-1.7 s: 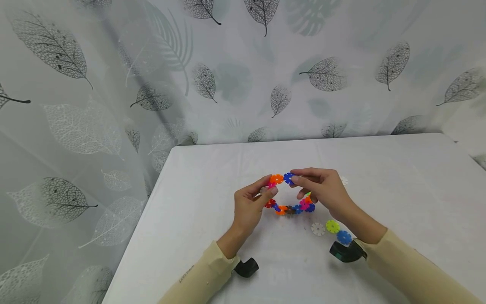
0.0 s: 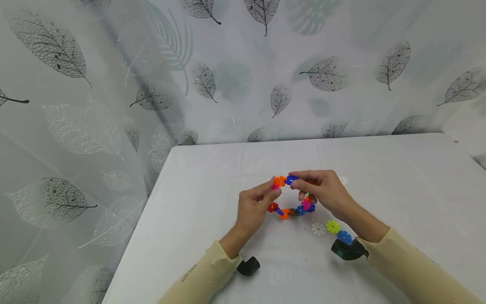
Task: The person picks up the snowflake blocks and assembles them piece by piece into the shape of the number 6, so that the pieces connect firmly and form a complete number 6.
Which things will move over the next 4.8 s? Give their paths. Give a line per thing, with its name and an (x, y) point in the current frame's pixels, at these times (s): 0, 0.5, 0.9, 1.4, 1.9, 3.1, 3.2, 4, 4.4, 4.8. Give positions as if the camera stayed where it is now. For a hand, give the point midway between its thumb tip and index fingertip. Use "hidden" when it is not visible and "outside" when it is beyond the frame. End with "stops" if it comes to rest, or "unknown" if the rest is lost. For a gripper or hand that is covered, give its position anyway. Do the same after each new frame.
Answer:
yellow snowflake block: (333, 227) (333, 227) (333, 227) (333, 227) (333, 227) (331, 228) (331, 228) (318, 221) (307, 195) (300, 181)
left hand: (280, 185) (278, 184) (277, 185) (272, 181) (270, 180) (273, 183) (273, 183) (273, 183) stops
right hand: (292, 181) (294, 178) (315, 164) (345, 157) (339, 184) (333, 226) (332, 226) (323, 219) (314, 195) (306, 181)

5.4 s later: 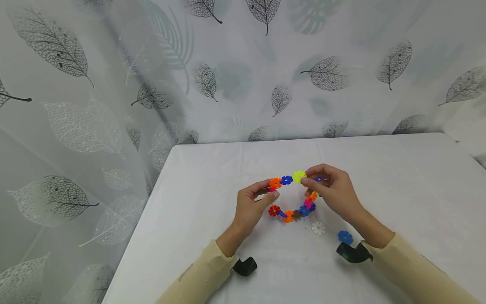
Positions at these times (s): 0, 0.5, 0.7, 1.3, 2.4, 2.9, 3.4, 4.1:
yellow snowflake block: (300, 177) (299, 178) (296, 178) (291, 181) (290, 185) (294, 184) (293, 185) (290, 186)
left hand: (279, 186) (280, 187) (283, 187) (286, 185) (289, 191) (291, 188) (288, 190) (289, 191)
right hand: (306, 177) (304, 179) (302, 180) (297, 181) (296, 186) (301, 184) (301, 186) (297, 188)

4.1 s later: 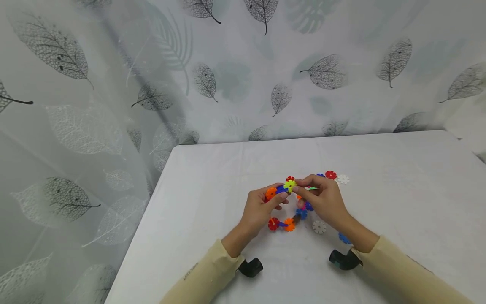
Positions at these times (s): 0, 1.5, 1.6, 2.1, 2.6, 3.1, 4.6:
yellow snowflake block: (290, 186) (277, 182) (277, 182) (277, 182) (279, 184) (283, 186) (288, 186)
light blue snowflake block: (345, 238) (345, 238) (345, 238) (347, 236) (343, 242) (310, 218) (298, 186)
left hand: (289, 190) (279, 182) (278, 182) (278, 183) (280, 184) (285, 186) (288, 187)
right hand: (298, 188) (345, 187) (346, 193) (350, 235) (343, 241) (313, 215) (304, 186)

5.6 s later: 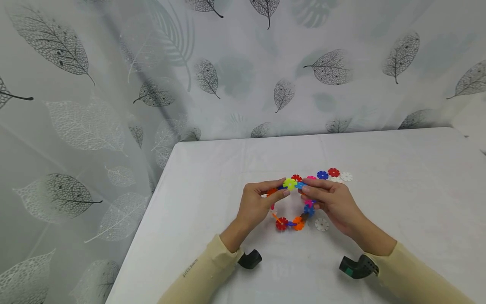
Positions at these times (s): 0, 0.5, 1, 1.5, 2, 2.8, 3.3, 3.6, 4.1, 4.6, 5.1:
multicolored snowflake block chain: (290, 206) (292, 206) (294, 205) (293, 205) (295, 205) (297, 205) (297, 205) (297, 206) (296, 206) (297, 207) (300, 205)
right hand: (305, 185) (307, 186) (320, 172) (308, 183) (315, 187) (318, 191) (318, 190) (319, 190) (318, 194) (317, 195) (321, 191)

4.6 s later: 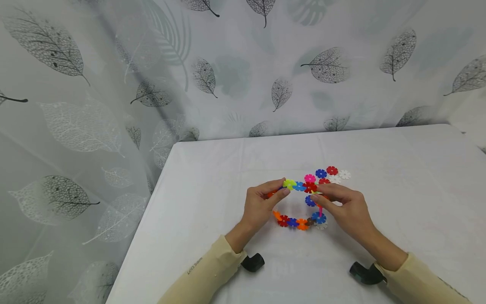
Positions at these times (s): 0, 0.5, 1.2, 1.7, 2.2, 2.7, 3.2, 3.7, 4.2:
multicolored snowflake block chain: (295, 205) (299, 204) (301, 205) (291, 213) (284, 213) stops
yellow snowflake block: (289, 184) (293, 181) (296, 182) (289, 188) (281, 188) stops
light blue snowflake block: (300, 187) (303, 184) (305, 185) (297, 193) (289, 192) stops
left hand: (289, 186) (289, 185) (283, 198) (274, 200) (266, 202) (265, 202) (263, 200) stops
right hand: (315, 194) (319, 189) (321, 192) (313, 203) (322, 190) (325, 200) (321, 223) (324, 229) (322, 214)

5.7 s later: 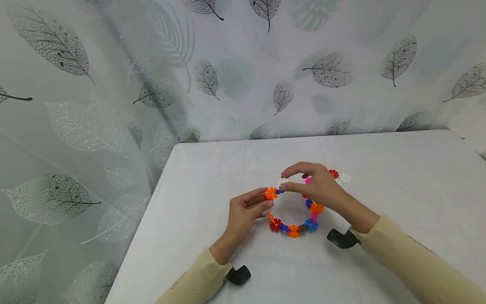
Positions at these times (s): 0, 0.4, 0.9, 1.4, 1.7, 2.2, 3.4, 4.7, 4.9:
white snowflake block: (280, 183) (281, 182) (280, 181) (279, 181) (280, 182) (280, 183) (284, 187) (291, 182) (294, 180)
left hand: (272, 195) (274, 196) (275, 196) (275, 196) (276, 197) (278, 197) (281, 199) stops
right hand: (283, 183) (281, 184) (281, 183) (281, 183) (282, 184) (282, 185) (285, 188) (294, 178) (292, 182)

